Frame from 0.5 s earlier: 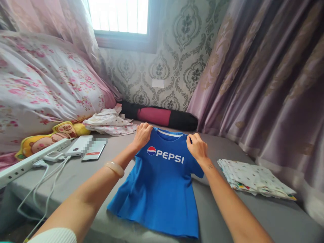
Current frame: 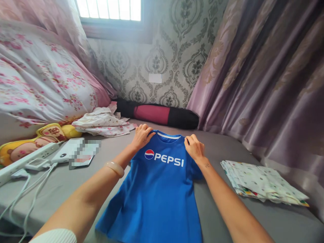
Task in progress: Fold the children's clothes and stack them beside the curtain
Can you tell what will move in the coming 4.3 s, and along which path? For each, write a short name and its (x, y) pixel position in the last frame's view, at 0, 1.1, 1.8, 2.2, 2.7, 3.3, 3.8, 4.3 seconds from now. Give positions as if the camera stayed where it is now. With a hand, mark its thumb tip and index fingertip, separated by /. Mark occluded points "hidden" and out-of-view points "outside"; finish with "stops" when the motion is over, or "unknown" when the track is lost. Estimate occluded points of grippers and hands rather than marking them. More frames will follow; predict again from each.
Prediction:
blue Pepsi T-shirt: (158, 186) (160, 176) (160, 176) (161, 174) (160, 175) (161, 172) (159, 171) (158, 171)
left hand: (155, 133)/(153, 132) (157, 132)/(155, 133) (156, 133)/(154, 136) (155, 135)/(154, 136) (153, 134)/(148, 137) (146, 137)/(141, 137) (140, 138)/(135, 140) (136, 137)/(135, 136)
right hand: (186, 139)/(186, 140) (180, 137)/(180, 140) (180, 139)/(178, 141) (177, 138)/(177, 139) (180, 137)/(181, 142) (193, 150)/(195, 151) (194, 149)/(195, 152) (196, 150)/(196, 150)

